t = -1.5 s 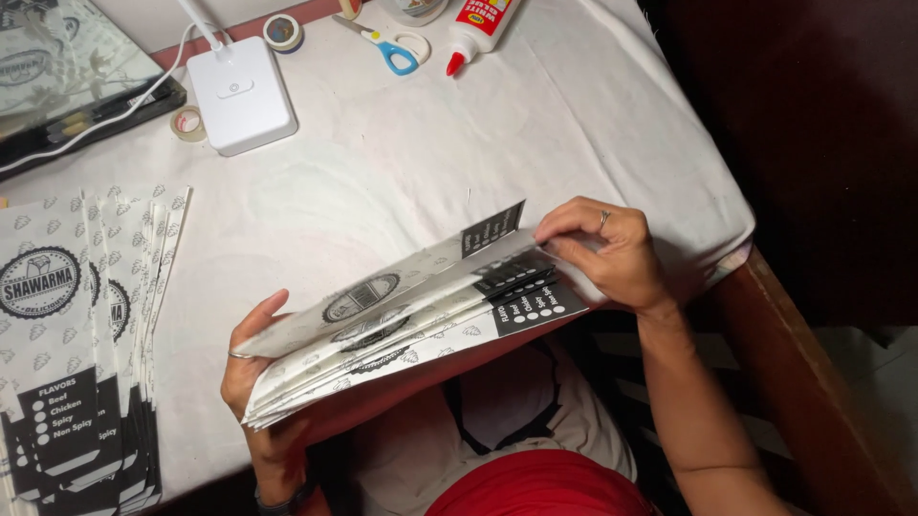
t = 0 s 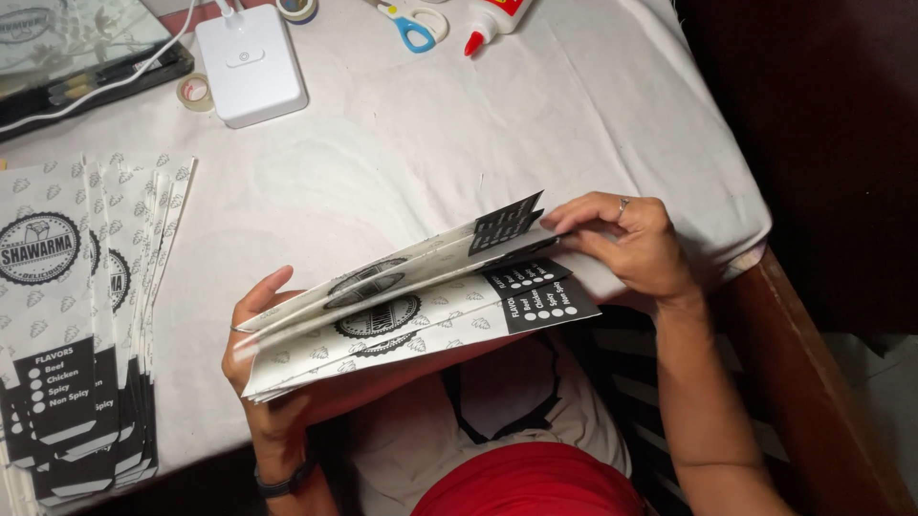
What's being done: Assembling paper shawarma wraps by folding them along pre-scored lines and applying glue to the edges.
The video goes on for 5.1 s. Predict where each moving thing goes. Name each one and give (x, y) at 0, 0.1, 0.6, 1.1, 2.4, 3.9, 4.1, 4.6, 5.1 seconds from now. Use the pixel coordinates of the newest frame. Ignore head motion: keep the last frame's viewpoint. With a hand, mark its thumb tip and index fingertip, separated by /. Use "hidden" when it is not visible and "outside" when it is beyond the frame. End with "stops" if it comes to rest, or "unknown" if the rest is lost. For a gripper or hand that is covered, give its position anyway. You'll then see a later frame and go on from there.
stack of folded shawarma wrappers: (409, 305) (410, 304) (407, 303) (404, 303) (401, 303) (400, 312) (404, 307) (397, 306) (389, 460)
left hand: (317, 352)/(285, 275) (316, 346)/(283, 276) (303, 383)/(282, 275) (314, 367)/(309, 301) (308, 387)/(287, 281) (322, 351)/(292, 285) (330, 333)/(296, 287) (340, 332)/(301, 304) outside/(328, 461)
right hand: (558, 243)/(555, 232) (550, 224)/(550, 221) (562, 265)/(554, 263) (566, 229)/(557, 221) (573, 273)/(575, 267) (566, 263)/(549, 212) (546, 299)/(535, 211) (530, 274)/(539, 259) (545, 425)/(555, 361)

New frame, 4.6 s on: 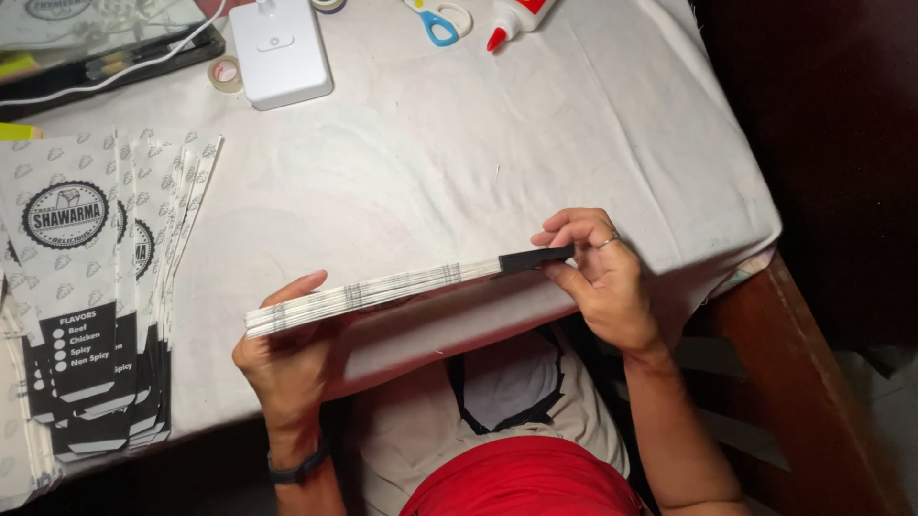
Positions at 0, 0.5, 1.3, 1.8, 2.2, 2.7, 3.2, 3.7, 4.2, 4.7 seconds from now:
stack of folded shawarma wrappers: (412, 287) (388, 444) outside outside (357, 466) (283, 472) (295, 459) (373, 445) (386, 396) (410, 402)
left hand: (355, 310)/(319, 280) outside/(351, 411) (450, 494)/(432, 472) (421, 420)/(421, 413) (389, 380)/(382, 385) (309, 356)/(308, 365) (307, 364)/(306, 375) (399, 381)/(400, 383) (428, 375)/(410, 347) (449, 412)/(369, 309)
right hand: (543, 263)/(553, 248) (554, 401)/(567, 336) (459, 479)/(466, 459) (456, 420)/(456, 410) (423, 378)/(412, 359) (477, 296)/(482, 295) (472, 309)/(477, 314) (444, 368)/(447, 371) (427, 373)/(427, 373) (464, 364)/(425, 327)

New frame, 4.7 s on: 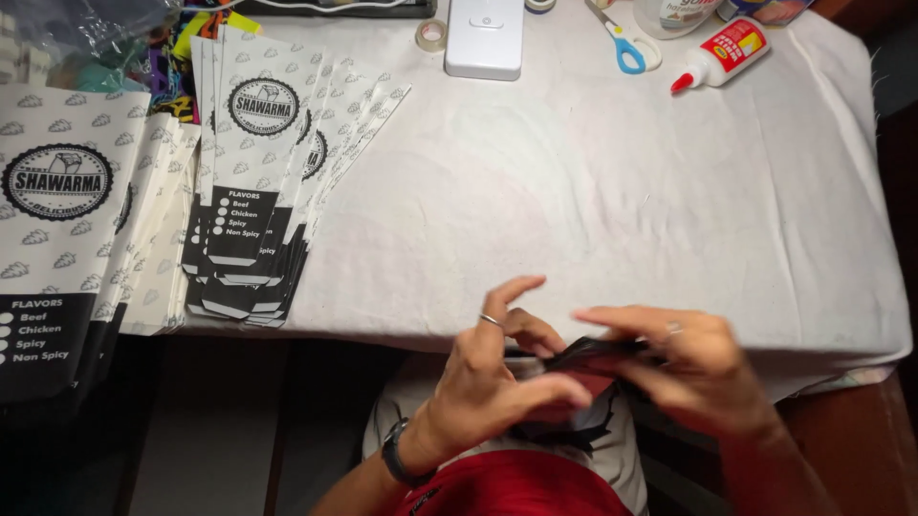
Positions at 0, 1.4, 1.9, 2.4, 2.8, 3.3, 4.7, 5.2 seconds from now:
stack of folded shawarma wrappers: (581, 376) (441, 218) outside outside outside outside hidden hidden
printed paper shawarma wrapper: (257, 146) (257, 146) (257, 146) (257, 146) (255, 145) (464, 178) (652, 204) (647, 204)
printed paper shawarma wrapper: hidden hidden hidden hidden hidden (362, 193) (389, 189) (389, 189)
left hand: (588, 400)/(537, 283) (457, 313)/(425, 272) outside (7, 162)/outside (256, 200)/(245, 161) (504, 233)/(463, 199) (651, 335)/(643, 305) (653, 329)/(644, 318)
right hand: (600, 364)/(583, 316) (527, 324)/(550, 307) (582, 292)/(579, 278) (580, 297)/(579, 279) (578, 295)/(575, 281) (512, 300)/(502, 270) (652, 332)/(665, 313) (667, 323)/(673, 324)

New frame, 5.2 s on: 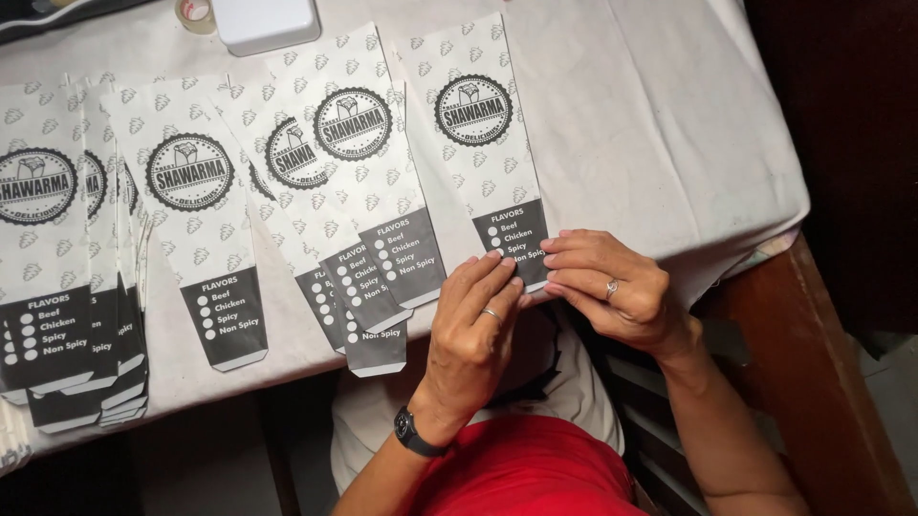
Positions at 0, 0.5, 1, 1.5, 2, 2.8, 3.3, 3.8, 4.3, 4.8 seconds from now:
printed paper shawarma wrapper: (483, 155) (481, 156) (480, 161) (610, 124) (625, 112) (625, 112) (636, 115) (700, 96) (708, 99) (709, 97)
printed paper shawarma wrapper: (369, 169) (369, 169) (369, 169) (425, 176) (454, 168) (454, 173) (479, 160) (622, 118) (631, 116) (640, 117)
left hand: (532, 290)/(521, 281) (507, 284)/(510, 282) (508, 290)/(517, 280) (495, 321)/(520, 266) (507, 310)/(495, 294) (488, 296)/(492, 288) (511, 292)/(514, 250) (641, 244)/(650, 206) (656, 243)/(661, 205) (382, 329)/(371, 243)
right hand: (541, 282)/(548, 280) (549, 268)/(549, 265) (564, 257)/(540, 253) (658, 232)/(629, 215) (503, 307)/(503, 291) (512, 282)/(516, 282) (639, 225)/(645, 203) (733, 207)/(725, 186) (735, 207)/(740, 182) (743, 238)/(747, 213)

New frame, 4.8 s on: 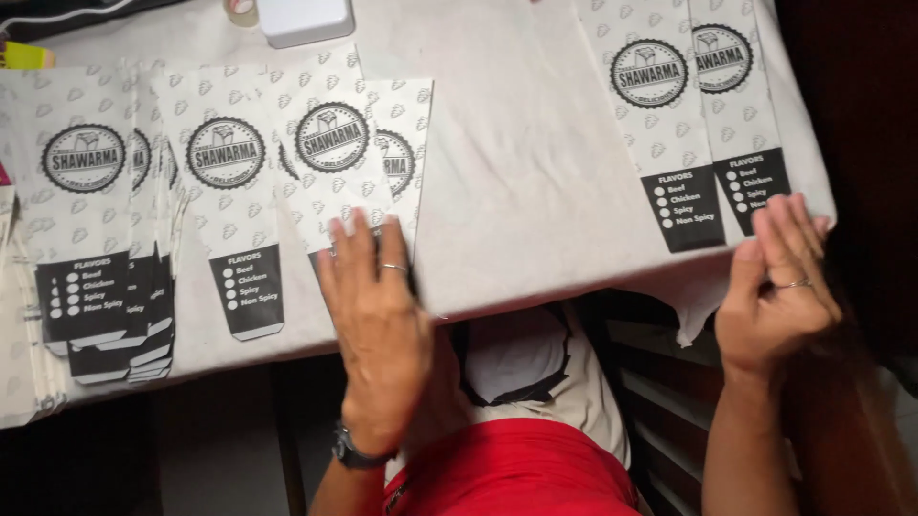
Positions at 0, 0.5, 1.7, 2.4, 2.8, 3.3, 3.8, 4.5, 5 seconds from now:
printed paper shawarma wrapper: (341, 179) (470, 157) (470, 153) (480, 148) (596, 127) stops
printed paper shawarma wrapper: (394, 198) (394, 198) (394, 198) (394, 198) (394, 198) (394, 198) (424, 174) (436, 165) (418, 160)
printed paper shawarma wrapper: hidden (314, 187) (314, 187) (314, 187) (314, 187) (314, 187) (360, 169) (379, 155) (365, 161)
left hand: (392, 303)/(387, 217) (470, 270)/(470, 239) (506, 271)/(501, 271) (504, 276)/(505, 236) (599, 253)/(605, 214) (482, 282)/(510, 228) (492, 249)/(474, 192) (408, 235)/(386, 186) (403, 240)/(381, 186)
right hand: (758, 234)/(763, 209) (494, 296)/(489, 267) (522, 263)/(531, 263) (630, 222)/(617, 207) (679, 228)/(684, 202) (691, 235)/(687, 211) (540, 276)/(532, 253) (475, 297)/(459, 282) (475, 272)/(468, 269)

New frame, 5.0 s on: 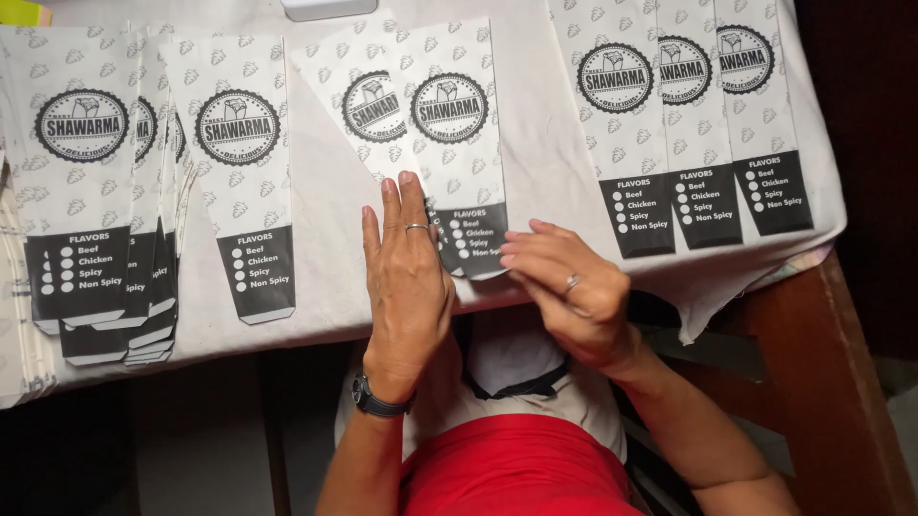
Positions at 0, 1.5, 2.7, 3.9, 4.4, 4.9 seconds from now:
printed paper shawarma wrapper: (458, 153) (484, 146) (494, 152) (550, 140) stops
printed paper shawarma wrapper: (390, 152) (359, 160) (359, 160) (359, 160) (401, 150) (473, 143)
left hand: (428, 234)/(410, 178) (368, 267)/(397, 213) (507, 271)/(510, 271) (567, 268)/(578, 230) (445, 279)/(454, 213) (505, 287)/(492, 262)
right hand: (509, 270)/(503, 267) (531, 289)/(536, 257) (542, 260)/(540, 258) (638, 242)/(642, 223) (593, 248)/(595, 232) (559, 266)/(560, 247)

